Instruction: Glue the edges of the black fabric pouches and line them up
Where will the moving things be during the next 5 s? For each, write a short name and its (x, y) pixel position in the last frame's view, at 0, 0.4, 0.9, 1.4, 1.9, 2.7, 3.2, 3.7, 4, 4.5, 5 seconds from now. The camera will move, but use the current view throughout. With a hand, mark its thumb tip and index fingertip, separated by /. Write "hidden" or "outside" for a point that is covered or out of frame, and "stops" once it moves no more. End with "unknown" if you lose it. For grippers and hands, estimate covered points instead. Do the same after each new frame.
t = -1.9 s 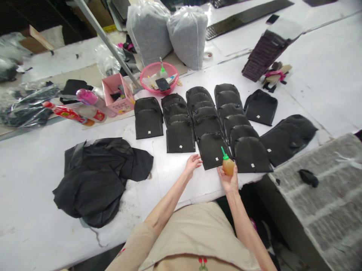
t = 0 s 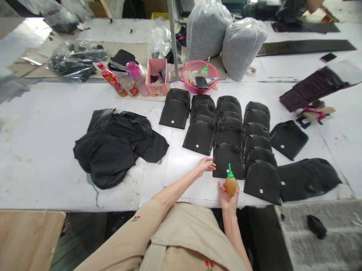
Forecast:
glue bottle with green nozzle: (231, 184) (227, 184) (227, 187) (228, 188) (230, 191) (229, 190) (229, 190) (229, 189) (229, 191) (231, 194) (230, 187)
black fabric pouch with white sticker: (229, 160) (229, 160) (229, 160) (229, 160) (229, 160) (229, 160) (229, 160) (230, 160) (232, 161) (233, 164) (200, 183)
left hand: (213, 164)/(212, 161) (198, 174)/(199, 172) (214, 163)/(215, 161) (217, 163)/(218, 159) (221, 164)/(223, 161) (219, 158)/(218, 157) (224, 152)/(222, 154) (228, 157)/(224, 154) (227, 161)/(221, 154) (229, 166)/(232, 160) (189, 181)/(201, 181)
right hand: (238, 186)/(229, 183) (233, 185)/(226, 183) (234, 187)/(227, 185) (236, 190)/(227, 187) (238, 193)/(228, 189) (237, 192)/(228, 188) (237, 192)/(227, 188) (237, 194)/(224, 186) (233, 194)/(225, 187) (232, 197)/(233, 191) (223, 188)/(233, 186)

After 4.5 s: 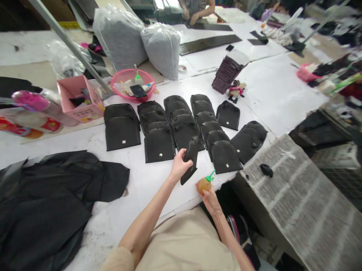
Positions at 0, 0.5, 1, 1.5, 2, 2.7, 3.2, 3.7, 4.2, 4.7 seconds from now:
glue bottle with green nozzle: (204, 184) (202, 177) (196, 177) stops
black fabric pouch with white sticker: (190, 160) (154, 202) (152, 225) (176, 205) (170, 200) (167, 220) (164, 221) (165, 218) (163, 216) (163, 216)
small black rag: (266, 170) (266, 170) (266, 170) (266, 170) (267, 169) (197, 195) (180, 212) (181, 208) (186, 199) (190, 200)
left hand: (190, 161)/(190, 155) (149, 203)/(160, 196) (150, 229)/(157, 224) (157, 215)/(170, 206) (159, 208)/(168, 198) (164, 223)/(172, 213) (162, 222)/(169, 212) (159, 222)/(166, 214) (157, 219)/(164, 213) (158, 218)/(164, 213)
right hand: (207, 185)/(207, 179) (197, 181)/(205, 174) (193, 184)/(201, 175) (268, 180)/(270, 178) (262, 166)/(267, 169) (200, 192)/(193, 192) (186, 208)/(178, 215) (187, 215)/(179, 225) (194, 199)/(184, 208) (191, 197)/(185, 193)

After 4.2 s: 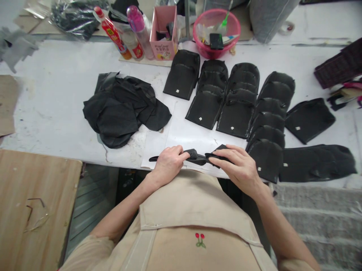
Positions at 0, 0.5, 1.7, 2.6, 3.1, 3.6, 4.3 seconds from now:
black fabric pouch with white sticker: (187, 157) (187, 157) (201, 148) (254, 130) (246, 134) (238, 135) (233, 136)
small black rag: (218, 154) (220, 158) (299, 205) (327, 216) stops
left hand: (180, 157)/(186, 158) (181, 157)/(186, 158) (191, 145)/(196, 144) (240, 127)/(240, 125) (238, 131)/(237, 126) (229, 134)/(228, 129) (224, 135)/(220, 129)
right hand: (221, 162)/(210, 161) (219, 160)/(215, 153) (311, 206)/(314, 211) (339, 218)/(351, 225) (251, 146)/(249, 142) (245, 145)/(247, 145) (243, 145)/(250, 138)

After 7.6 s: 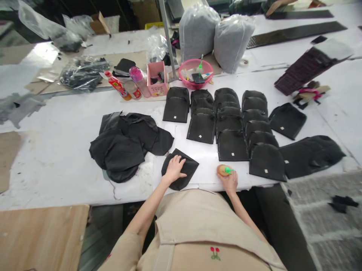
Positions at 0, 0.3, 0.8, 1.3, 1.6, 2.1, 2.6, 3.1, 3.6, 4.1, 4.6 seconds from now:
glue bottle with green nozzle: (225, 171) (224, 170) (224, 170) (224, 170) (225, 171) (224, 170) (222, 170) (212, 169) (210, 168) (209, 165) (207, 159)
black fabric pouch with white sticker: (181, 169) (181, 169) (178, 174) (177, 168) (177, 168) (178, 169) (170, 173) (183, 169) stops
left hand: (185, 174)/(186, 160) (180, 170)/(181, 166) (177, 163)/(179, 164) (179, 148)/(180, 147) (180, 166)/(180, 163) (180, 155)/(180, 155) (175, 158)/(173, 156) (184, 155)/(184, 153) (192, 167)/(189, 156) stops
right hand: (218, 171)/(226, 168) (218, 171)/(226, 169) (218, 171)/(226, 169) (218, 171)/(226, 169) (218, 171)/(226, 168) (218, 171)/(226, 169) (214, 172)/(224, 170) (208, 174)/(215, 170) (208, 170)/(213, 168) (207, 166)/(213, 163) (204, 161)/(211, 155)

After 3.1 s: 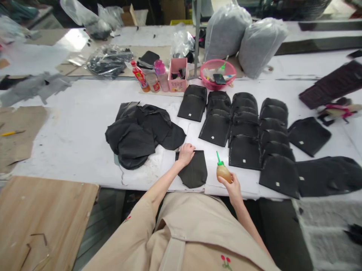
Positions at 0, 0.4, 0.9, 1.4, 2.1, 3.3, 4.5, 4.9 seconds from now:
glue bottle with green nozzle: (223, 172) (221, 170) (220, 167) (219, 161) (217, 158) (218, 162) (221, 179) (222, 184)
left hand: (194, 154)/(195, 151) (200, 167)/(199, 155) stops
right hand: (219, 176)/(225, 173) (219, 172)/(223, 171) (219, 168)/(224, 166) (215, 163)/(223, 158) (212, 160)/(221, 154) (216, 163)/(220, 158) (219, 181)/(224, 175) (220, 185)/(225, 179)

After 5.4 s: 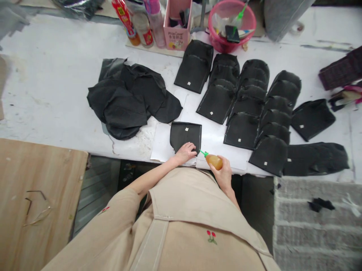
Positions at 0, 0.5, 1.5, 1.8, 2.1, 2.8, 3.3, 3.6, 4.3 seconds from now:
glue bottle with green nozzle: (213, 160) (212, 164) (213, 165) (216, 164) (220, 164) (214, 163) stops
left hand: (194, 157)/(195, 156) (195, 155)/(195, 154) (194, 156)/(194, 153) (194, 155)/(195, 152) (197, 150)/(197, 148) stops
right hand: (211, 162)/(217, 156) (210, 166)/(215, 160) (211, 169)/(216, 162) (213, 168)/(219, 161) (217, 167)/(224, 161) (211, 166)/(217, 160) stops

